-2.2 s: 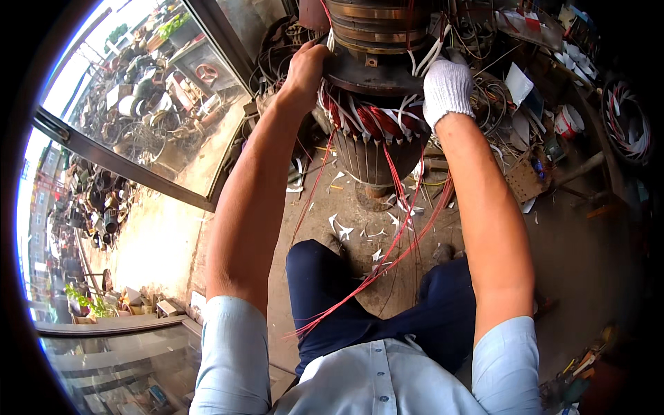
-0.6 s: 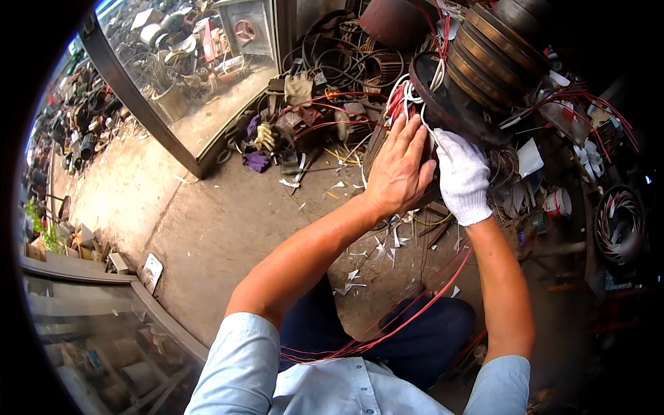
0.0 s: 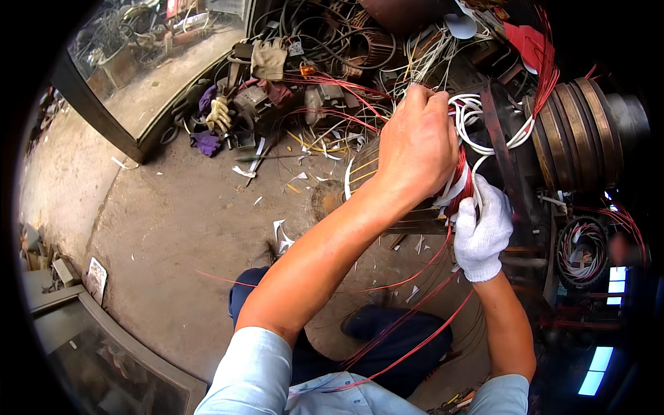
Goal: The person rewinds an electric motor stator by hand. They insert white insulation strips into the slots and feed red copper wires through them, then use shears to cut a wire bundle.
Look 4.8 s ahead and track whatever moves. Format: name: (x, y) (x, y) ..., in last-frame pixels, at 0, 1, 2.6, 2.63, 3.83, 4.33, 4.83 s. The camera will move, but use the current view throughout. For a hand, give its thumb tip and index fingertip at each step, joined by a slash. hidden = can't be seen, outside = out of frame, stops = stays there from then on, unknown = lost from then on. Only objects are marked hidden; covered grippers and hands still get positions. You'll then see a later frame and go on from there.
left hand: (448, 120)/(445, 102) (477, 104)/(479, 105) (438, 68)/(436, 73) (437, 67)/(434, 72) (435, 59)/(426, 60) (448, 81)/(441, 78) (449, 105)/(446, 101)
right hand: (466, 200)/(478, 176) (482, 214)/(496, 194) (502, 224)/(501, 214) (503, 218)/(503, 209) (502, 154)/(499, 145) (510, 185)/(502, 165) (487, 206)/(497, 185)

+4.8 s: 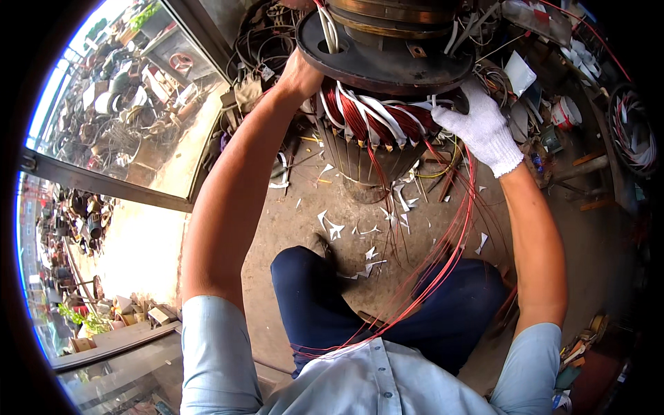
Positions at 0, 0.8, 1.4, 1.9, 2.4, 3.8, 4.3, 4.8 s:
long red copper wire bundle: (462, 237) (459, 240) (491, 265) (491, 265) (510, 266) (513, 255) stops
red copper wire bundle: (446, 171) (422, 259) (403, 310) (416, 301) (380, 212) (397, 243) (385, 221) (385, 221)
thin red copper wire bundle: (388, 197) (368, 206) hidden hidden hidden hidden (312, 309) (279, 245)
left hand: (336, 50)/(342, 46) (374, 157)/(387, 168) (394, 381)/(397, 362) (401, 260)/(412, 244) (390, 237)/(400, 229) (294, 153)/(290, 153) (316, 338)/(315, 336) (275, 116)/(261, 87)
right hand: (436, 108)/(438, 81) (438, 262)/(443, 243) (366, 163)/(375, 159) (441, 379)/(442, 367) (476, 358)/(477, 349) (398, 323)/(397, 310) (311, 159)/(319, 151) (291, 230)/(290, 223)

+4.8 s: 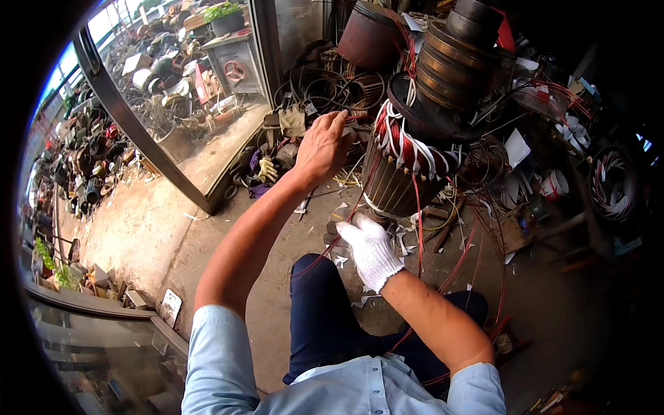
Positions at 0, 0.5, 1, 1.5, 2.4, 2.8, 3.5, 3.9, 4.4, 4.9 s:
long red copper wire bundle: (500, 244) (500, 244) (500, 244) (500, 244) (500, 244) (500, 244) (501, 280) (481, 323) stops
red copper wire bundle: (420, 223) (423, 226) (362, 223) (321, 213) (339, 194) stops
thin red copper wire bundle: (348, 220) (344, 178) (332, 179) stops
left hand: (351, 136)/(345, 112) (327, 159)/(327, 157) (254, 228)/(251, 208) (390, 171)/(384, 172) (428, 236)/(407, 212) (397, 216)/(399, 220) (376, 290)/(365, 260) (466, 187)/(466, 195) (469, 228)/(475, 232) (429, 335)/(428, 331)
right hand: (341, 223)/(338, 220) (403, 244)/(419, 216) (364, 231)/(367, 218) (356, 285)/(369, 261) (387, 348)/(399, 334) (448, 306)/(460, 288) (492, 237)/(484, 235) (430, 332)/(439, 322) (410, 360)/(400, 355) (414, 359)/(404, 356)

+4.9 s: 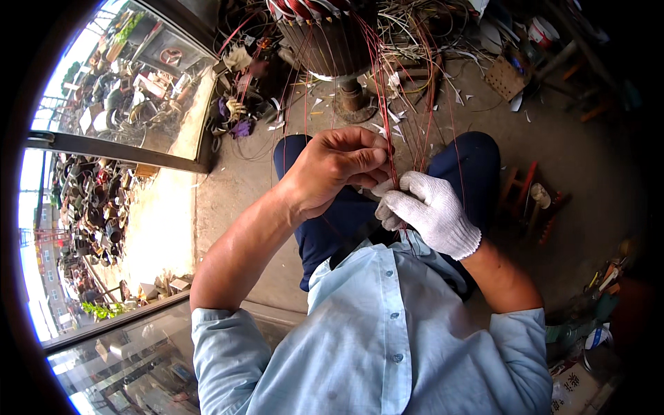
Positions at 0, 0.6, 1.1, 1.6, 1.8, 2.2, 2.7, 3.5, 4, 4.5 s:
long red copper wire bundle: (431, 104) (431, 104) (440, 70) (473, 74) (460, 73) (438, 125) (419, 89) (345, 96) (312, 168) (367, 184)
left hand: (383, 152)/(387, 151) (238, 111)/(242, 116) (298, 143)/(293, 125) (320, 106)/(310, 77) (390, 55)/(378, 49) (404, 37)/(386, 9) (377, 45)/(381, 57) (325, 36)/(323, 80) (239, 181)/(232, 191) (263, 251)/(258, 235)
right hand: (388, 195)/(379, 197) (395, 136)/(398, 122) (387, 1)/outside (427, 9)/(426, 18) (469, 84)/(461, 89) (437, 152)/(441, 138) (391, 89)/(385, 72) (249, 150)/(279, 105) (369, 210)/(379, 181) (500, 115)/(503, 127)

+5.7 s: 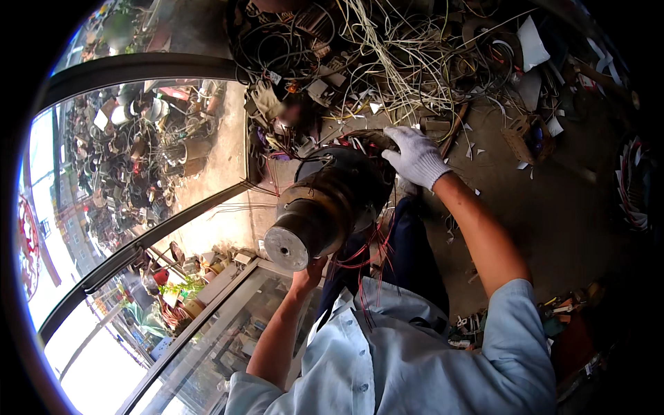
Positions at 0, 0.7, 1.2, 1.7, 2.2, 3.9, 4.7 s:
long red copper wire bundle: (368, 254) (368, 254) (368, 254) (368, 254) (365, 251) (355, 246) (355, 246)
left hand: (326, 258)/(322, 250) (279, 177)/(281, 171) (330, 143)/(330, 136) (310, 174)/(310, 175) (325, 236)/(325, 225) (348, 150)/(358, 146) (325, 144)/(333, 144)
right hand: (386, 150)/(391, 128) (405, 169)/(409, 161) (411, 157)/(411, 154) (415, 165)/(413, 158) (412, 177)/(412, 171) (394, 175)/(390, 166) (400, 199)/(403, 194)

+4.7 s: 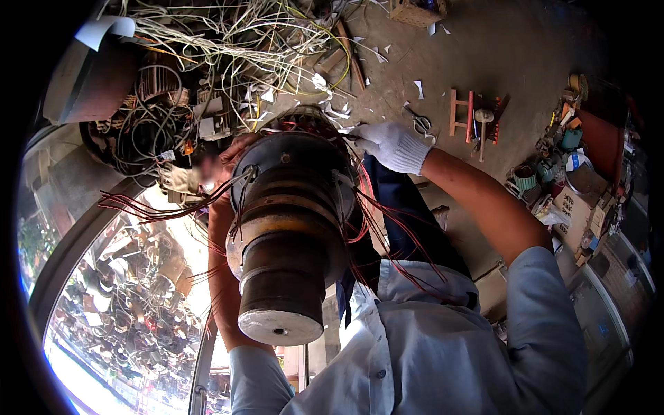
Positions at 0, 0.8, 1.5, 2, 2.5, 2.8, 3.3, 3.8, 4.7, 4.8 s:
long red copper wire bundle: (365, 213) (365, 213) (365, 213) (363, 231) (366, 214) (343, 243) (348, 244) (344, 220) (342, 232) (341, 233)
left hand: (244, 164)/(252, 156) (233, 198)/(240, 191) (227, 199)/(233, 190) (338, 233)/(327, 219) (382, 229)/(376, 230) (344, 267)/(334, 268) (369, 228)/(346, 221) (343, 220)/(350, 226) (346, 235)/(353, 237) (347, 237)/(352, 238)
right hand: (359, 143)/(358, 137) (355, 191)/(356, 184) (360, 184)/(360, 179) (350, 184)/(351, 190) (345, 184)/(342, 186) (337, 173)/(338, 179) (337, 180)/(341, 186) (336, 188)/(335, 193) (341, 206)/(337, 197) (336, 207)/(332, 200)

